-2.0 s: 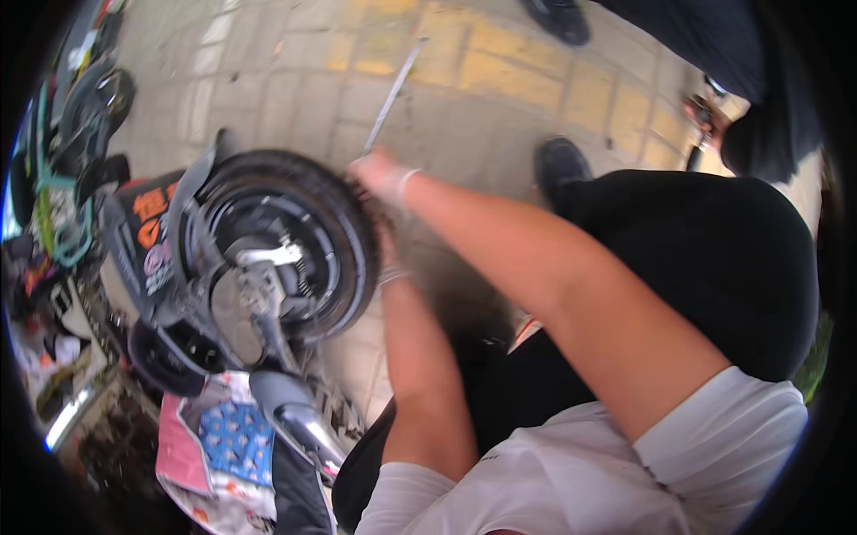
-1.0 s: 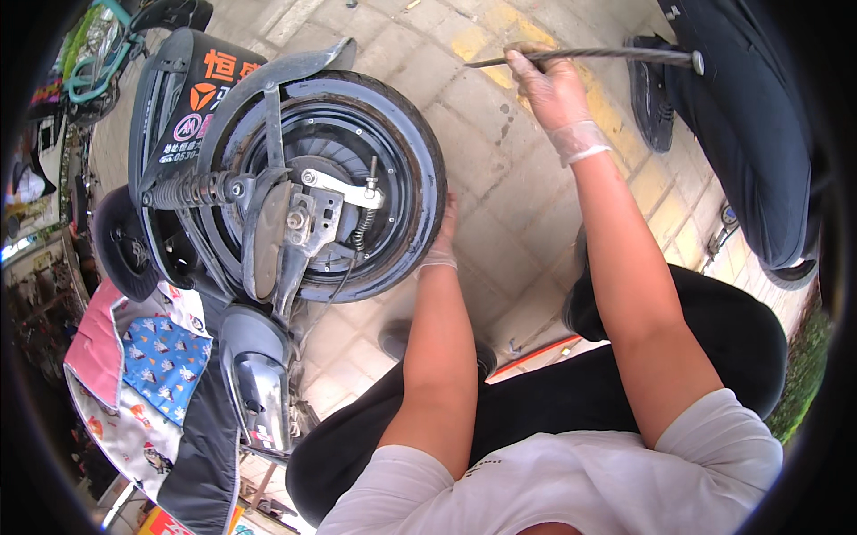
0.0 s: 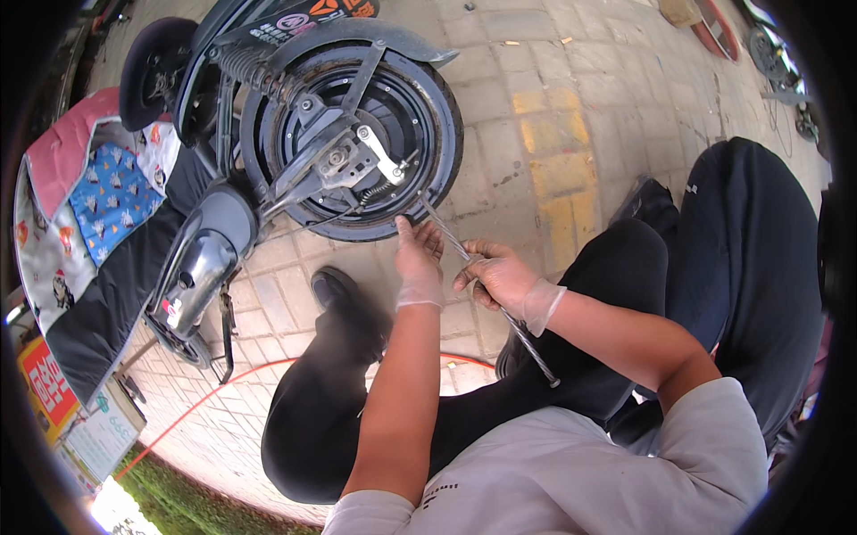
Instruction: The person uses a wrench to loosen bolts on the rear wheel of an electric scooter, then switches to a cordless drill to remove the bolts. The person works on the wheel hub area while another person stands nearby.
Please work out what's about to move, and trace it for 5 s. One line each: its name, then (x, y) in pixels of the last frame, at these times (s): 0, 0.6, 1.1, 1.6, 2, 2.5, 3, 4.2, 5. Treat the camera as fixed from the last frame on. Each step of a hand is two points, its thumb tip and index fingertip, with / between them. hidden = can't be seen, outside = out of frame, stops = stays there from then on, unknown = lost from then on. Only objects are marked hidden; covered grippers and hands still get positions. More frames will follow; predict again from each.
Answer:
long steel tire lever: (489, 292) (477, 297) (466, 224) (459, 224) (526, 184) (538, 198) (530, 224) (494, 233) (546, 215)
left hand: (400, 219)/(425, 223) (403, 213)/(417, 221) (404, 212)/(418, 221) (399, 214)/(412, 222) (388, 215)/(396, 226) (393, 217)/(410, 226) (343, 231)/(361, 241) (354, 226)/(363, 240) (367, 231)/(378, 244)
right hand: (467, 267)/(459, 247) (443, 248)/(436, 248) (466, 228)/(469, 230) (462, 231)/(467, 231) (527, 192)/(518, 180) (508, 208)/(465, 193) (499, 228)/(462, 212) (458, 232)/(432, 220) (491, 214)/(470, 203)

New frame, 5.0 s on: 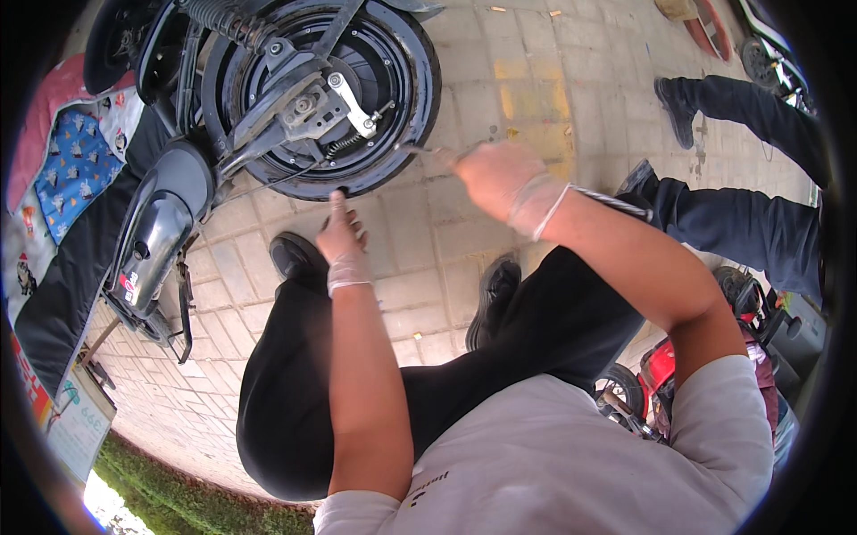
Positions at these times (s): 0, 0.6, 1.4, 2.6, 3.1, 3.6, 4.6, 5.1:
long steel tire lever: (529, 178) (510, 205) (577, 235) hidden hidden hidden hidden hidden
left hand: (332, 191)/(343, 207) (336, 207)/(362, 221) (458, 266)/(449, 185) unknown
right hand: (468, 174)/(446, 162) (491, 216)/(469, 206) (430, 267)/(420, 258) unknown

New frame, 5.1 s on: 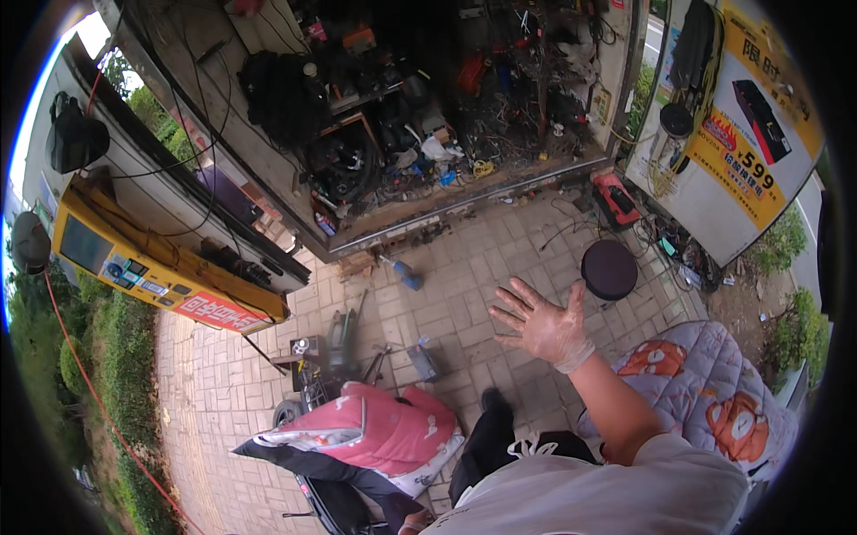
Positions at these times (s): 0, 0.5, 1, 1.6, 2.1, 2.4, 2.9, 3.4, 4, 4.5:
dark gray cordless drill: hidden hidden hidden (372, 127) (380, 130) (386, 136) (391, 139) (404, 168) (379, 189) (379, 189)
teal cordless impact driver: hidden hidden hidden (383, 120) (383, 120) (383, 120) (382, 132) (392, 165) (396, 184) (396, 184)
blue and gray work glove: hidden hidden hidden (389, 152) (389, 152) (389, 152) (389, 152) (389, 152) (389, 152) (412, 173)
left hand: (426, 492)/(432, 496) (397, 275)/(406, 276) (432, 169)/(423, 167) (410, 323)/(421, 329) (483, 273)/(494, 282) (477, 254)/(488, 266) (469, 251)/(481, 265) (447, 244)/(459, 262) (437, 225)/(445, 232) (405, 204)/(406, 209)
right hand: (584, 281)/(512, 282) (519, 130)/(470, 135) (424, 155)/(411, 182) (395, 169)/(398, 175) (384, 141)/(389, 139) (389, 144)/(395, 141) (399, 144)/(401, 144) (408, 162)/(410, 165) (403, 177)/(405, 175) (418, 187)/(425, 184)

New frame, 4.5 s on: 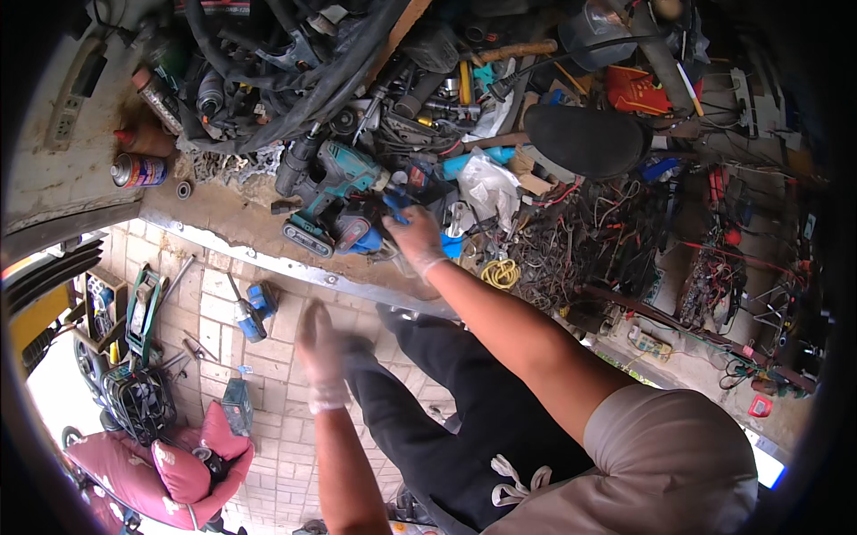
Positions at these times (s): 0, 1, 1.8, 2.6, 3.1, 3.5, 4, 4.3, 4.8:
dark gray cordless drill: (297, 160) (297, 160) (310, 190) outside hidden outside hidden hidden hidden
teal cordless impact driver: (343, 177) (338, 179) (220, 242) (252, 211) (252, 211) hidden hidden hidden hidden
blue and gray work glove: (398, 207) (454, 182) (454, 182) (454, 182) (454, 182) hidden hidden hidden hidden
left hand: (319, 311)/(316, 299) (322, 218)/(310, 199) (252, 242)/(239, 253) outside (435, 523)/(436, 515) outside unknown
right hand: (382, 224)/(401, 216) (409, 258)/(422, 230) (326, 206)/(331, 197) (438, 514)/(421, 496) outside outside outside outside outside

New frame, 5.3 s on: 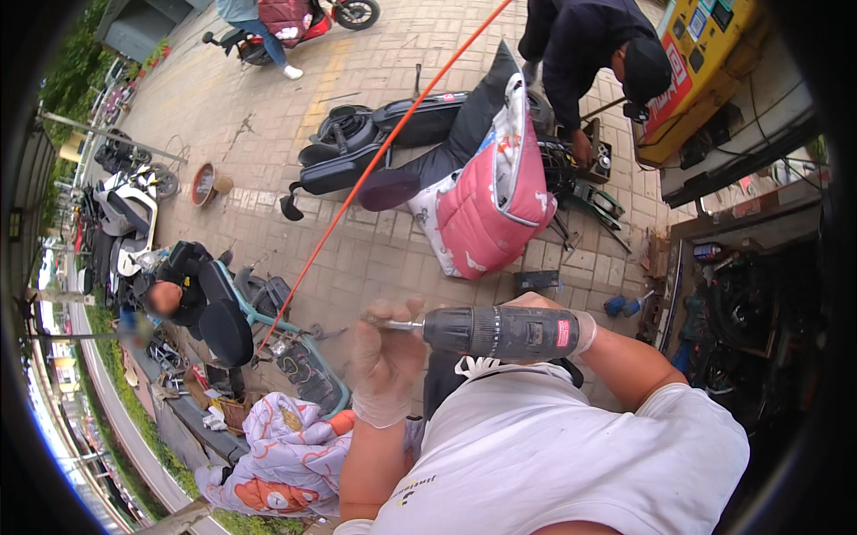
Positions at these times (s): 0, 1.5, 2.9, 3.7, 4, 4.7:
dark gray cordless drill: (498, 332) (411, 186) (393, 219) (334, 208) (360, 190) (307, 168)
long orange cable: (378, 158) (343, 10) (344, 225) (138, 287) (190, 326) (302, 385)
left hand: (355, 331)/(380, 313) outside (239, 278)/(242, 287) (95, 254)/(105, 261) unknown
right hand: (509, 367)/(483, 335) (403, 211)/(412, 201) (387, 248)/(395, 240) (335, 231)/(339, 225) (363, 207)/(369, 201) (306, 178)/(314, 171)

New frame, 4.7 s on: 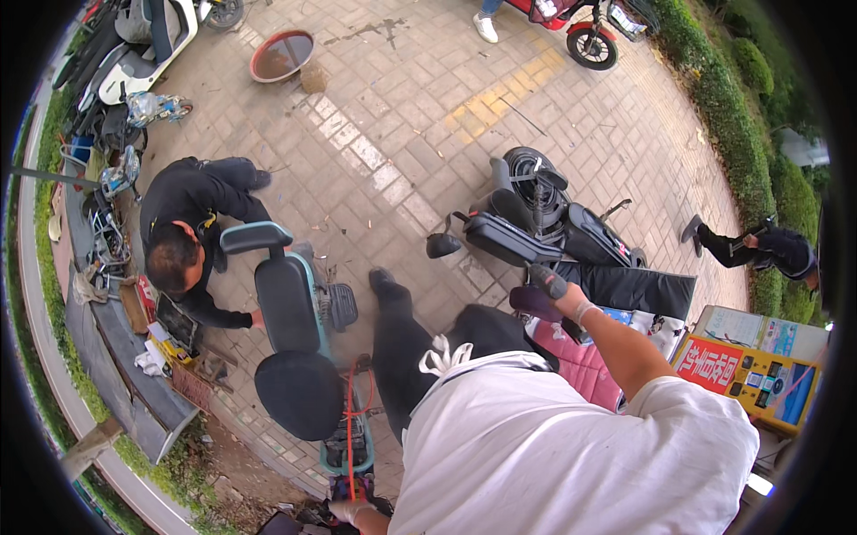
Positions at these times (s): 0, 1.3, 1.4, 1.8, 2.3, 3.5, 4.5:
dark gray cordless drill: (548, 282) (594, 115) (599, 112) (625, 45) (613, 46) (538, 128) (544, 147)
long orange cable: (351, 441) (656, 127) (656, 127) (656, 127) (656, 127) hidden hidden
left hand: (326, 480)/(322, 484) (375, 74)/(374, 83) (382, 70)/(380, 79) (456, 35)/(455, 44) (609, 169)/(610, 175) (556, 160)/(544, 158) (548, 161)/(543, 160)
right hand: (547, 303)/(552, 294) (584, 115)/(589, 124) (588, 111)/(594, 120) (626, 49)/(629, 53) (624, 51)/(614, 47) (550, 131)/(542, 134) (554, 146)/(549, 148)

